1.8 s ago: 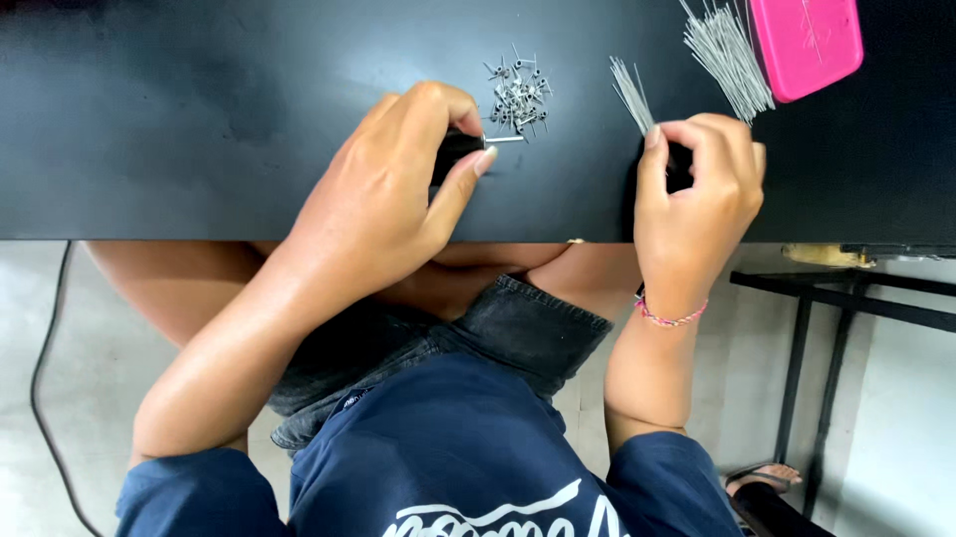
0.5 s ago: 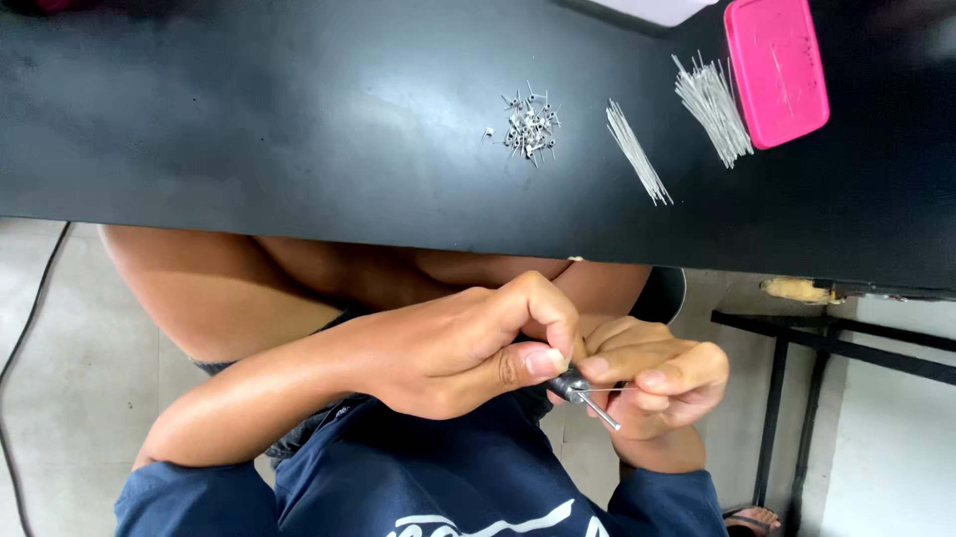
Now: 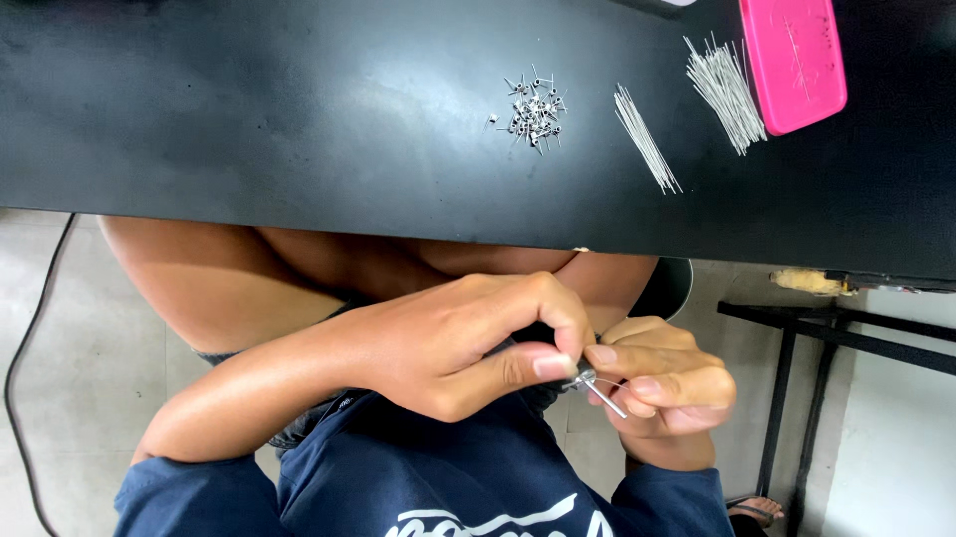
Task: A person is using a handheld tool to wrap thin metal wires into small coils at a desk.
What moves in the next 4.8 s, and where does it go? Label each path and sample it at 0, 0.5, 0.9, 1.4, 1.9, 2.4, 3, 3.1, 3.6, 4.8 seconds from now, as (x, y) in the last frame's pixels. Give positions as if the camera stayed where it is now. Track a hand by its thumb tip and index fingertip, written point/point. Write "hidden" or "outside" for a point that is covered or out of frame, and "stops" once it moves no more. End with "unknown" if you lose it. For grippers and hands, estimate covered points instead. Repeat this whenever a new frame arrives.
black-handled tool with metal rod: (574, 374) (574, 329) (575, 322) (557, 312) (544, 282) (562, 290) (539, 288) (536, 286) (556, 299) (552, 301)
short black winding tool: hidden hidden (655, 339) (628, 332) (620, 327) (616, 330) (617, 350) (620, 343) (615, 335) (608, 336)
thin metal wire: (609, 383) (614, 327) (619, 272) (608, 255) (585, 374) hidden hidden hidden hidden hidden
left hand: (558, 360)/(565, 355) (564, 343)/(611, 335) (577, 337)/(604, 321) (580, 326)/(599, 310) (577, 280)/(570, 293) (552, 266)/(561, 300) (584, 293)/(573, 312) (568, 286)/(560, 315) (549, 271)/(551, 305) (544, 273)/(548, 307)
right hand: (633, 397)/(632, 387) (648, 286)/(667, 302) (668, 350)/(672, 318) (605, 349)/(644, 314) (637, 314)/(584, 311) (593, 348)/(629, 324) (638, 342)/(627, 274) (611, 356)/(621, 279) (602, 344)/(626, 306) (595, 350)/(617, 312)

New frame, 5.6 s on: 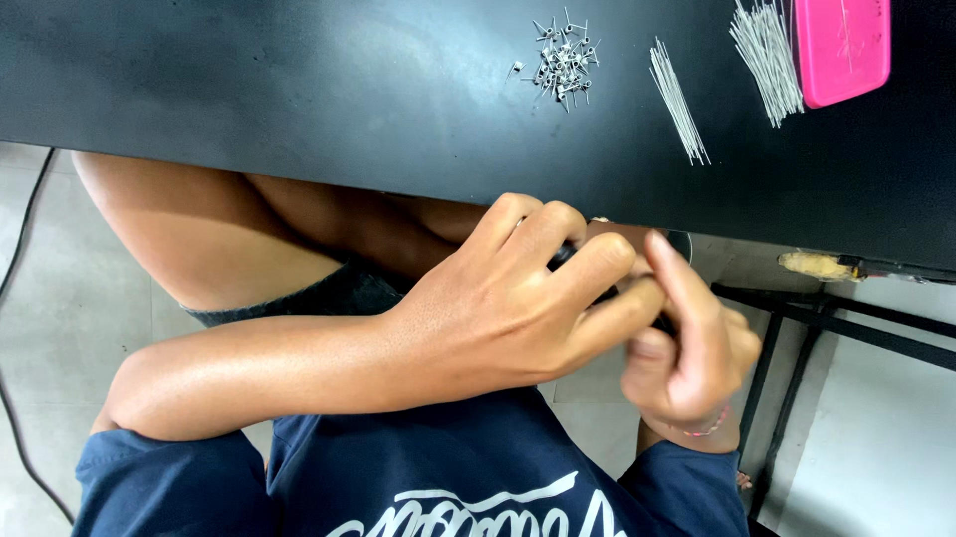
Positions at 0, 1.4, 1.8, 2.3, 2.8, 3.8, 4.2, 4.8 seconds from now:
black-handled tool with metal rod: (568, 261) (559, 276) (565, 250) (544, 81) (579, 88) (634, 306) (621, 330) (636, 300)
short black winding tool: (660, 325) (657, 314) (759, 232) (714, 155) (714, 155) hidden hidden hidden
thin metal wire: hidden hidden hidden hidden hidden (662, 322) (649, 345) (664, 284)
left hand: (608, 251)/(605, 282) (646, 341)/(662, 312) (572, 273)/(596, 207) (570, 118)/(535, 25) (595, 124)/(585, 84) (621, 277)/(615, 268) (609, 300)/(602, 291) (629, 317)/(674, 313)
right hand: (643, 333)/(644, 251) (714, 275)/(615, 219) (745, 245)/(779, 224) (706, 109)/(706, 124) (709, 106)/(707, 115) (699, 328)/(717, 313) (675, 355)/(678, 347) (669, 288)/(680, 318)

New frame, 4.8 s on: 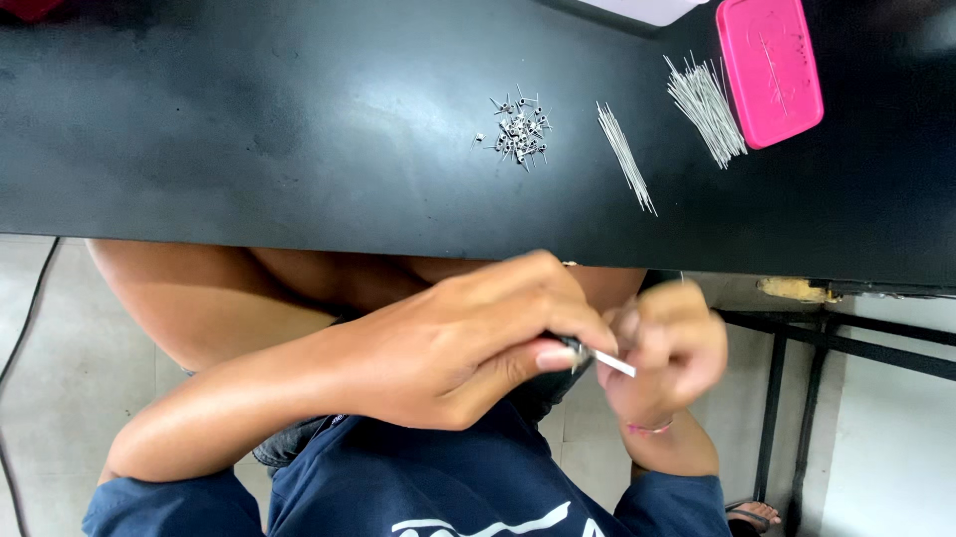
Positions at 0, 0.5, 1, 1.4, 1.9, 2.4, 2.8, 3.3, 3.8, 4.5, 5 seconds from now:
black-handled tool with metal rod: (571, 348) (564, 320) (568, 341) (548, 319) (524, 292) (527, 302) (530, 309) (530, 307) (523, 307) (538, 317) (522, 305)
short black winding tool: hidden (650, 337) (624, 347) (611, 325) (617, 329) (605, 325) (616, 365) (615, 353) (614, 352) (612, 351) (607, 348)
thin metal wire: (608, 328) (611, 273) (604, 274) hidden hidden hidden hidden hidden hidden hidden hidden
left hand: (564, 363)/(605, 356) (571, 340)/(592, 321) (578, 345)/(601, 328) (588, 328)/(575, 303) (561, 293)/(563, 308) (555, 295)/(547, 318) (566, 305)/(568, 324) (547, 293)/(554, 317) (575, 319)/(557, 342) (544, 296)/(555, 319) (564, 311)/(562, 335)
right hand: (626, 328)/(641, 354) (654, 354)/(673, 321) (606, 361)/(660, 335) (617, 280)/(610, 328) (605, 348)/(621, 323) (600, 328)/(623, 297) (637, 349)/(615, 297) (609, 379)/(609, 293) (644, 338)/(635, 284) (588, 367)/(625, 322) (641, 350)/(641, 284)

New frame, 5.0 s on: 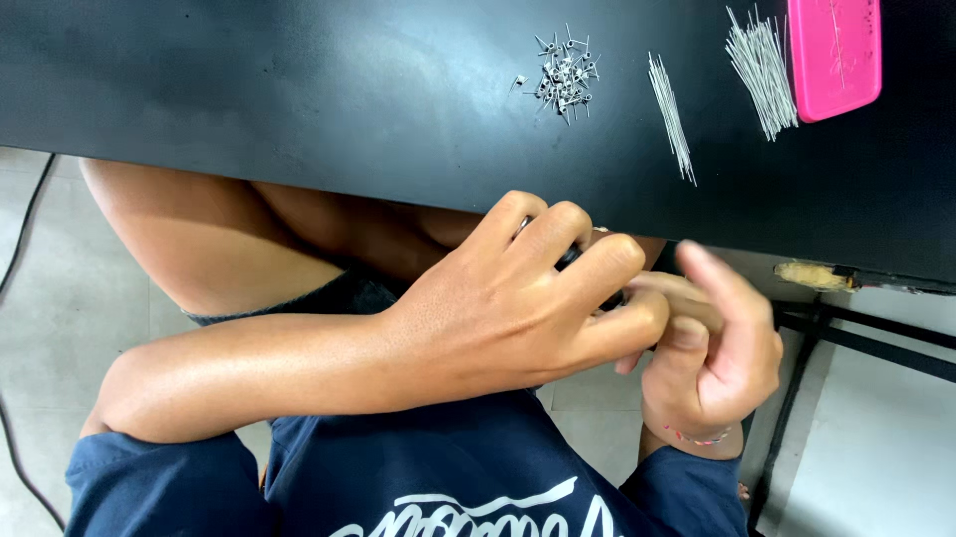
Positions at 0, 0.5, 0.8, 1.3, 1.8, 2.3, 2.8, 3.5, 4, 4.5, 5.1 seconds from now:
black-handled tool with metal rod: (572, 261) (572, 269) (584, 274) (572, 266) (569, 287) (562, 236) (549, 92) (606, 257) (622, 352) (615, 339) (609, 278)
short black winding tool: (648, 316) (643, 313) (641, 311) (646, 343) (667, 333) (739, 200) (712, 178) (674, 317) hidden hidden (680, 268)
thin metal wire: hidden hidden hidden hidden hidden hidden hidden hidden (651, 365) (647, 365) (670, 228)
left hand: (620, 271)/(615, 297) (624, 276)/(609, 300) (580, 245)/(596, 271) (616, 267)/(606, 296) (654, 328)/(698, 335) (563, 257)/(564, 209) (584, 122)/(541, 73) (606, 258)/(607, 240) (616, 316)/(607, 314) (617, 349)/(638, 330) (600, 287)/(647, 267)
right hand: (693, 321)/(692, 251) (689, 344)/(633, 235) (615, 329)/(653, 307) (677, 328)/(673, 251) (715, 307)/(654, 234) (720, 198)/(720, 181) (711, 123)/(701, 138) (718, 310)/(730, 279) (658, 379)/(713, 383) (656, 389)/(687, 380) (706, 283)/(711, 261)

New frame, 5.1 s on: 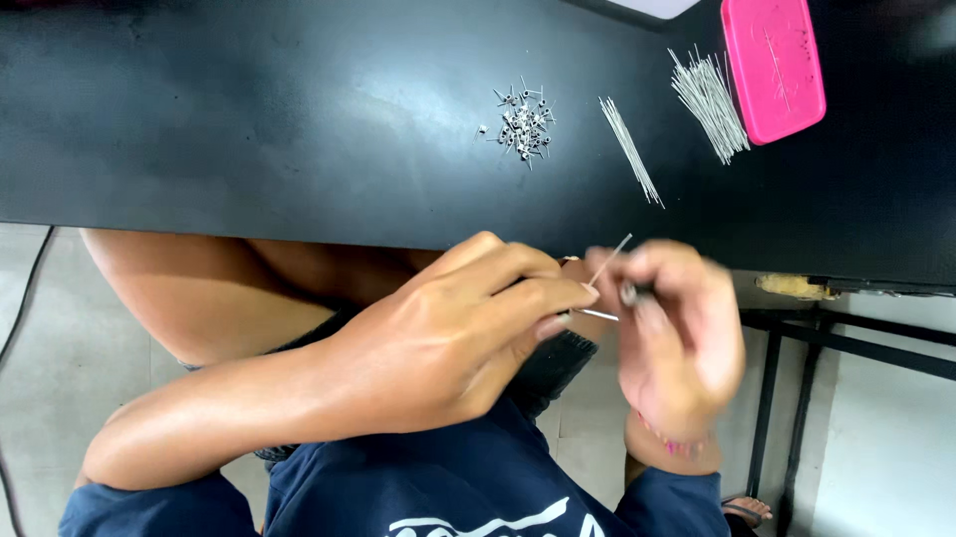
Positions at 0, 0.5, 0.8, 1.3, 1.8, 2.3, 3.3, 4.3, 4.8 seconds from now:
black-handled tool with metal rod: (559, 310) (564, 321) (547, 314) (540, 306) (546, 301) (534, 298) (524, 303) (510, 285) (519, 299)
short black winding tool: (636, 294) (629, 337) (619, 336) (620, 342) (608, 335) (609, 342) (612, 357) (609, 337) (614, 357)
thin metal wire: (608, 263) (609, 275) (601, 261) (572, 403) hidden hidden hidden hidden hidden
left hand: (552, 319)/(591, 299) (568, 336)/(595, 321) (572, 332)/(593, 316) (575, 310)/(564, 312) (544, 279)/(546, 311) (567, 302)/(562, 333) (570, 310)/(547, 339) (542, 292)/(546, 314) (550, 293)/(554, 321)
right hand: (660, 307)/(664, 285) (637, 356)/(641, 329) (595, 351)/(631, 316) (630, 323)/(578, 326) (583, 350)/(621, 328) (651, 322)/(630, 269) (633, 343)/(653, 272) (590, 352)/(636, 332) (600, 360)/(627, 289)

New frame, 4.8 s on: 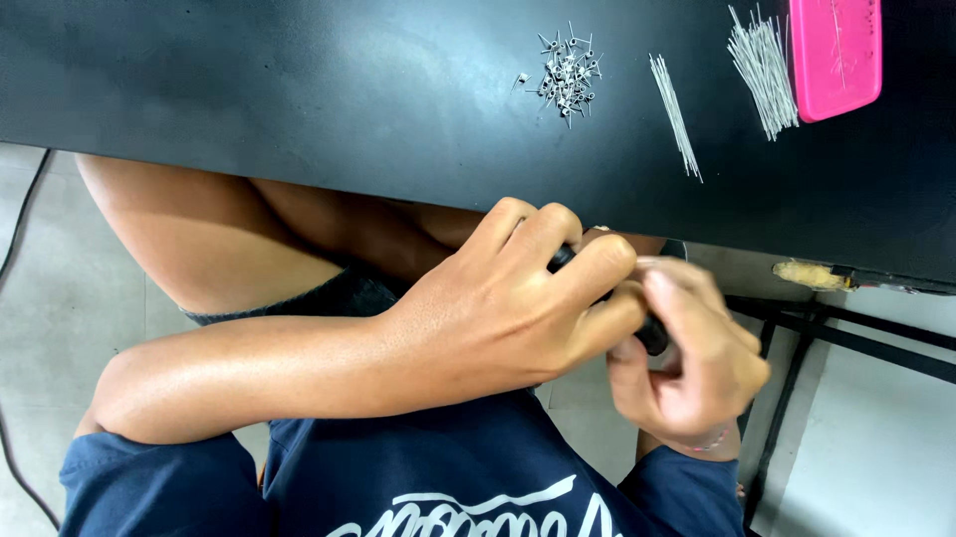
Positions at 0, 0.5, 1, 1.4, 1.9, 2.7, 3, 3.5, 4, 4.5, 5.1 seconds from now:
black-handled tool with metal rod: (565, 261) (587, 276) (570, 267) (570, 266) (599, 285) (550, 89) (605, 74) (642, 310) (635, 353) (640, 307) (614, 287)
short black winding tool: (650, 333) (644, 320) (653, 316) (661, 313) (669, 309) (712, 177) (693, 257) (677, 337) (675, 373) (679, 344) (682, 313)
thin metal wire: hidden hidden hidden hidden hidden hidden (633, 185) (644, 268) (656, 362) (664, 308) (674, 231)
left hand: (601, 256)/(601, 288) (579, 245)/(581, 286) (606, 267)/(601, 307) (620, 273)/(659, 289) (602, 312)/(637, 263) (582, 126)/(535, 63) (638, 162)/(640, 115) (624, 288)/(617, 274) (630, 330)/(623, 321) (638, 329)/(689, 319) (624, 302)/(649, 286)
right hand: (637, 335)/(669, 262) (630, 335)/(652, 285) (688, 313)/(676, 249) (672, 309)/(652, 241) (688, 332)/(717, 252) (708, 128)/(702, 142) (684, 195)/(677, 216) (735, 340)/(728, 327) (688, 387)/(700, 373) (665, 308)/(701, 313) (697, 329)/(712, 306)

